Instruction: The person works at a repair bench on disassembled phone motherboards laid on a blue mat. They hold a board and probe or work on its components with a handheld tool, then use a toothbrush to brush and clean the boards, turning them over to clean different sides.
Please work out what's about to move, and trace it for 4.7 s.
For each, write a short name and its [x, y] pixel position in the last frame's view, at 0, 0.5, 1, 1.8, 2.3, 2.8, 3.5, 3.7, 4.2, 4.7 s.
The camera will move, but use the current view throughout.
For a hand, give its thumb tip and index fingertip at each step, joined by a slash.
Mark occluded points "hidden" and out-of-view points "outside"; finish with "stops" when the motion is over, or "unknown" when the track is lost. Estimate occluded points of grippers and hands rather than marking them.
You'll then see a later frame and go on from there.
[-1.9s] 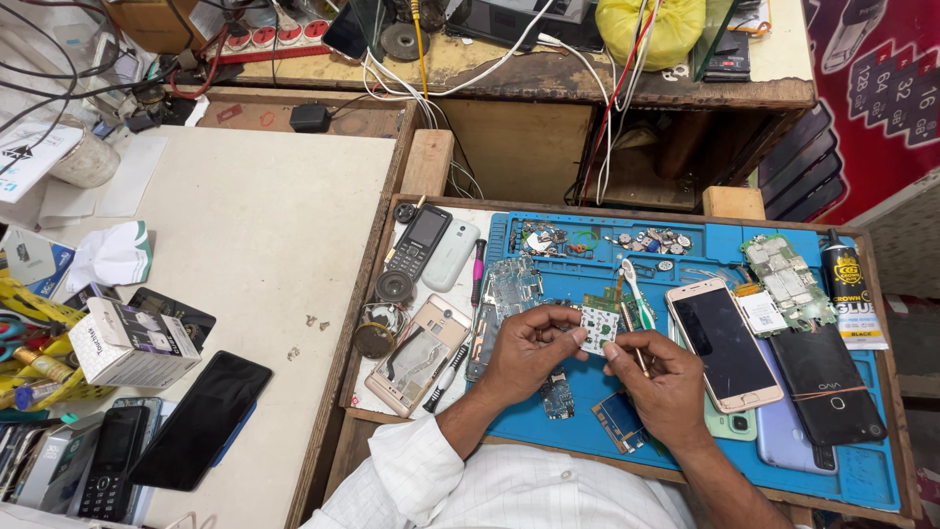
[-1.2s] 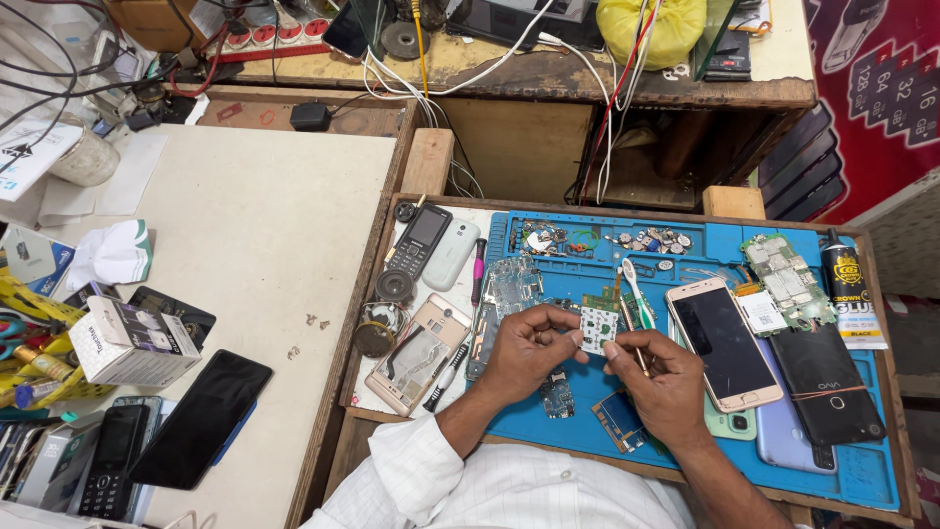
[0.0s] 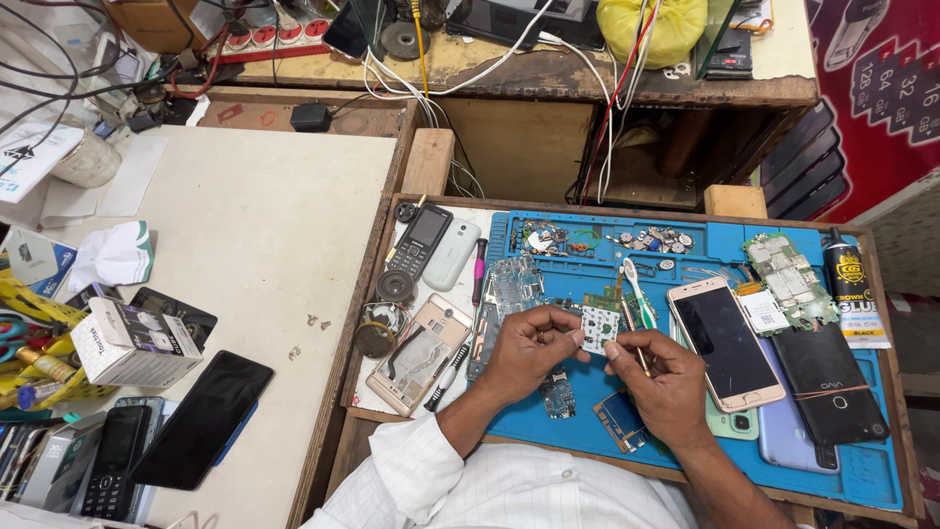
green phone circuit board with white keypad side: [599, 323] [601, 325] [600, 326] [600, 324] [583, 331] [564, 331] [541, 328] [541, 324] [547, 329] [544, 335]
copper-coloured precision screwdriver: [636, 338] [637, 340] [637, 341] [636, 340] [617, 333] [606, 340] [596, 349] [607, 348] [617, 365] [598, 369]
left hand: [576, 337]/[582, 330] [577, 340]/[582, 333] [578, 340]/[582, 332] [577, 341]/[581, 333] [569, 332]/[571, 322] [547, 338]/[550, 331] [534, 327]/[545, 290] [537, 334]/[542, 295] [545, 354]/[540, 307] [549, 361]/[544, 314]
right hand: [611, 352]/[610, 343] [613, 355]/[611, 346] [612, 356]/[611, 347] [614, 353]/[611, 344] [603, 355]/[600, 348] [585, 359]/[590, 351] [565, 374]/[573, 347] [586, 367]/[584, 340] [631, 369]/[610, 351] [597, 371]/[586, 353]

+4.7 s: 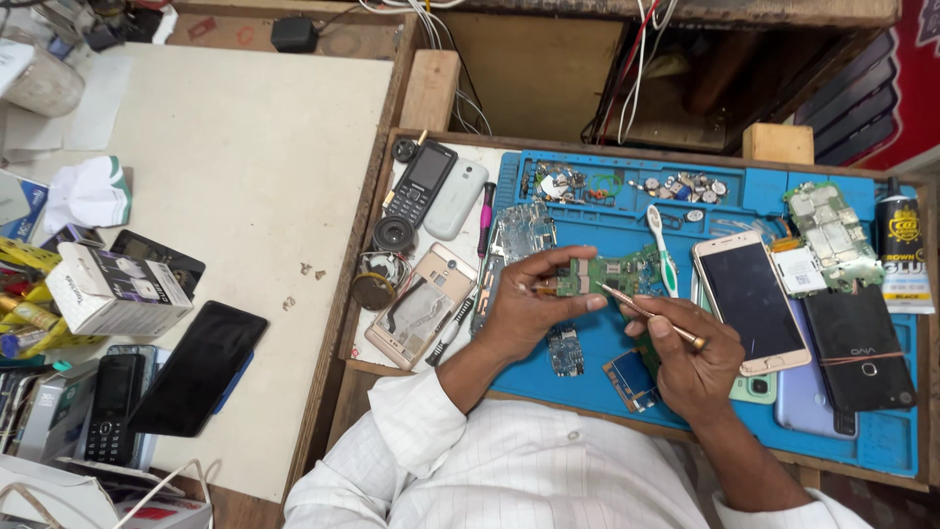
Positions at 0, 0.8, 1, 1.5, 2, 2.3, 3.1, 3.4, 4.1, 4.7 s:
green phone circuit board with white keypad side: [592, 278] [586, 285] [584, 280] [580, 280] [573, 278] [575, 285] [578, 292] [568, 284] [575, 301] [574, 289]
copper-coloured precision screwdriver: [654, 316] [647, 313] [643, 317] [636, 320] [658, 314] [644, 316] [643, 324] [640, 334] [634, 334] [634, 330]
left hand: [596, 305]/[593, 255] [590, 313]/[589, 262] [588, 309]/[584, 260] [587, 308]/[581, 258] [566, 283]/[578, 244] [562, 279]/[584, 248] [566, 276]/[591, 257] [552, 269]/[584, 247] [559, 283]/[599, 265] [560, 280]/[583, 249]
right hand: [653, 317]/[640, 298] [650, 318]/[634, 296] [643, 320]/[631, 300] [636, 325]/[625, 303] [672, 314]/[648, 300] [653, 322]/[633, 306] [650, 331]/[630, 311] [645, 335]/[625, 320] stops

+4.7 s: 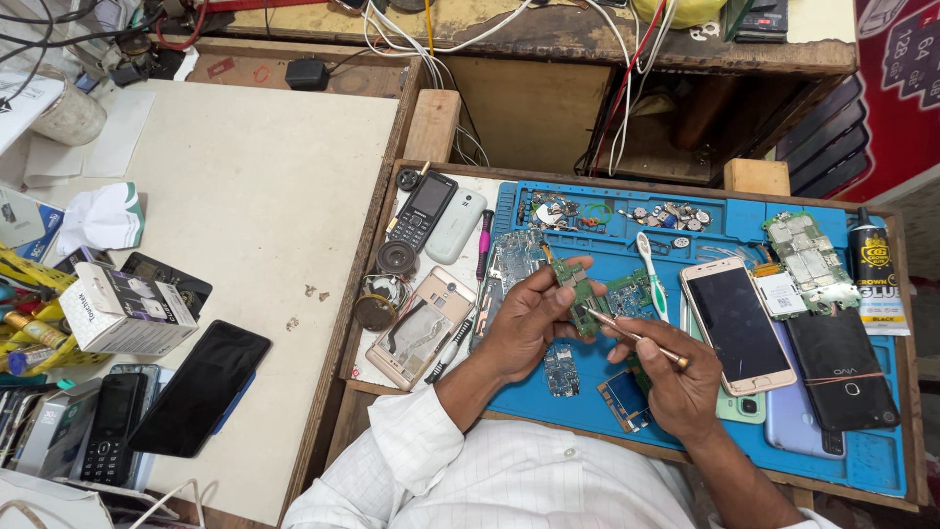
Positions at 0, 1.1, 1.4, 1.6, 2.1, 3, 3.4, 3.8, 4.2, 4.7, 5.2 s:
green phone circuit board with white keypad side: [579, 297] [579, 300] [569, 294] [565, 298] [562, 298] [580, 305] [576, 293] [578, 295] [578, 298] [556, 303] [562, 320]
left hand: [566, 287]/[586, 261] [572, 296]/[585, 266] [556, 286]/[576, 259] [545, 281]/[579, 263] [543, 280]/[574, 262] [583, 329]/[579, 283] [577, 316]/[566, 273] [578, 318]/[568, 274] [575, 314]/[567, 272] [535, 278]/[579, 273] [547, 288]/[598, 297]

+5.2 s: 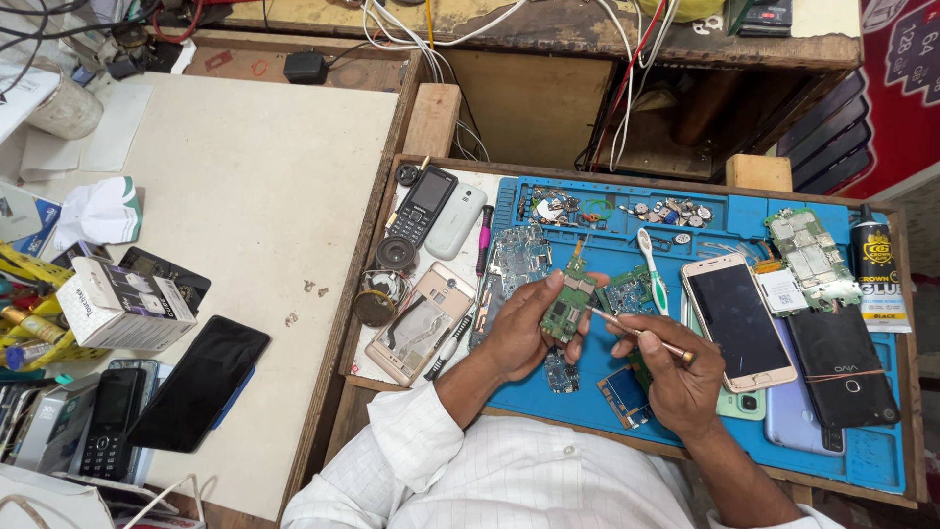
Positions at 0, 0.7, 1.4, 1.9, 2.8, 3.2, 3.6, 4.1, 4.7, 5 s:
green phone circuit board with white keypad side: [567, 306] [575, 306] [582, 291] [583, 287] [566, 290] [567, 295] [582, 321] [579, 320] [582, 328] [579, 328]
copper-coloured precision screwdriver: [642, 334] [644, 333] [651, 329] [652, 334] [653, 328] [652, 330] [647, 335] [651, 331] [657, 334] [661, 328]
left hand: [552, 273]/[603, 283] [562, 283]/[596, 274] [582, 301]/[585, 268] [586, 307]/[584, 267] [551, 272]/[585, 260] [551, 276]/[583, 255] [571, 297]/[610, 284] [570, 292]/[611, 286] [575, 302]/[616, 295] [573, 302]/[615, 297]
right hand: [644, 337]/[626, 320] [649, 335]/[628, 322] [657, 336]/[637, 315] [659, 335]/[635, 322] [660, 333]/[641, 317] [657, 336]/[639, 318] [652, 341]/[632, 321] [657, 336]/[637, 319] [667, 338]/[643, 323] [673, 331]/[650, 315]

